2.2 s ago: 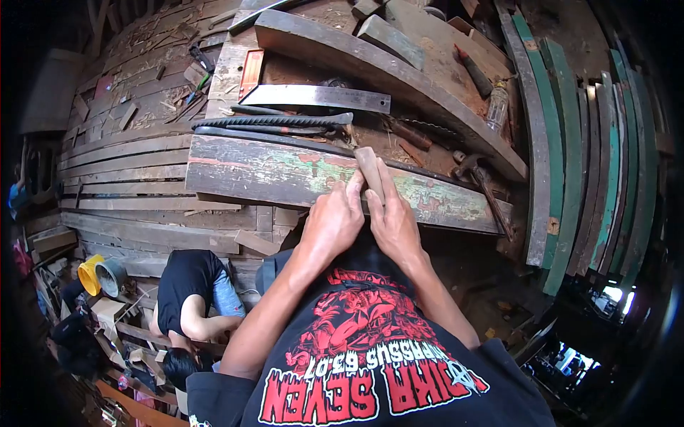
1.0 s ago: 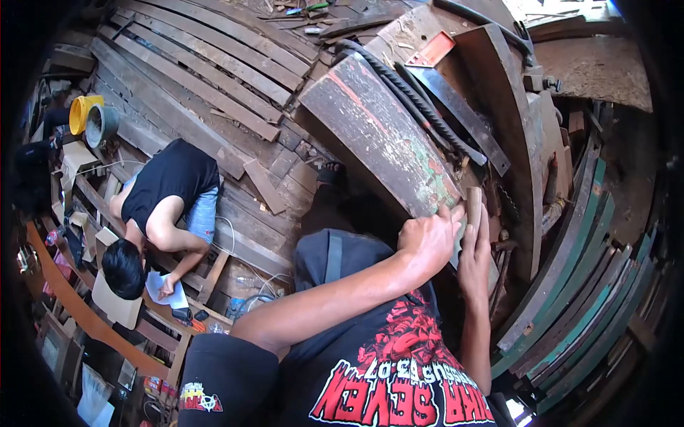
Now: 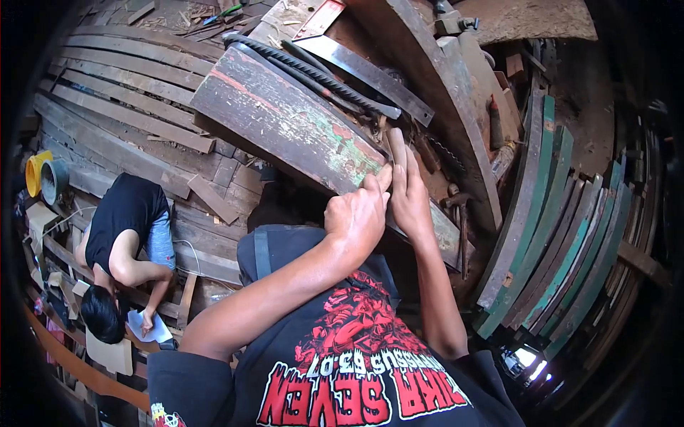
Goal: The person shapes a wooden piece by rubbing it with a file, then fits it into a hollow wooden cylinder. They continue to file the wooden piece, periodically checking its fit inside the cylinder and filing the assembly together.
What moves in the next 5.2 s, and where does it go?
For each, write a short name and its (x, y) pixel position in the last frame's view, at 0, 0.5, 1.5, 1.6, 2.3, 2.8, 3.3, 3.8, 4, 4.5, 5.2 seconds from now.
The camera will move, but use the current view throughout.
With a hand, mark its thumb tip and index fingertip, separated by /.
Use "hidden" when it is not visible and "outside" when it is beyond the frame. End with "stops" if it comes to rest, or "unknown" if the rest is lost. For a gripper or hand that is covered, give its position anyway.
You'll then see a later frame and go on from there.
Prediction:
flat brown wooden piece: (399, 153) (396, 162) (405, 173) (404, 167) (410, 172) (408, 167) (404, 160) (404, 160) (404, 166) (410, 176) (407, 166)
thin metal file: (388, 184) (385, 166) (393, 191) hidden hidden hidden hidden hidden hidden hidden hidden
left hand: (385, 199)/(367, 194) (368, 201)/(363, 196) (371, 196)/(364, 194) (372, 197)/(365, 196) (381, 199)/(370, 196) (386, 201)/(369, 198) (370, 198)/(367, 199) (372, 201)/(367, 198) (368, 201)/(367, 197) (372, 195)/(368, 196) (368, 195)/(364, 195)
right hand: (399, 166)/(407, 142) (398, 180)/(408, 154) (404, 184)/(411, 157) (404, 180)/(409, 155) (411, 185)/(410, 156) (412, 181)/(410, 152) (412, 177)/(412, 155) (409, 181)/(408, 155) (408, 177)/(405, 154) (413, 180)/(408, 152) (413, 182)/(411, 153)

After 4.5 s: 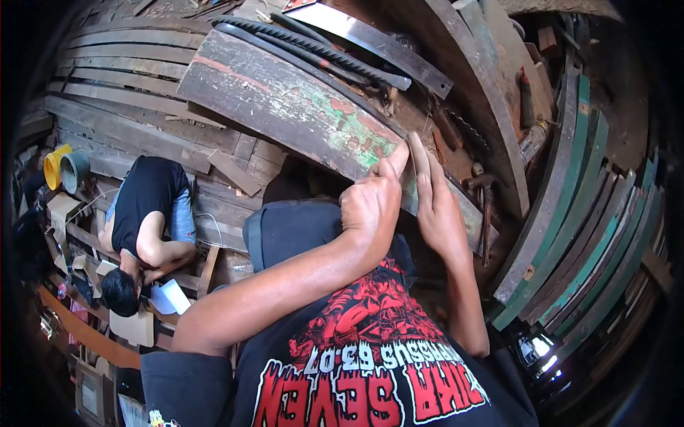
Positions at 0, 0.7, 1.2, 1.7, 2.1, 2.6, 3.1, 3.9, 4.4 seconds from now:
flat brown wooden piece: (420, 157) (416, 146) (413, 139) (413, 140) (415, 158) (414, 152) (410, 145) (409, 140) (401, 127)
right hand: (422, 162)/(418, 128) (423, 164)/(422, 130) (419, 158)/(421, 128) (415, 157)/(418, 125) (418, 167)/(418, 131) (417, 175)/(423, 140) (417, 161)/(415, 127) (416, 154)/(413, 120) (405, 145)/(412, 122)

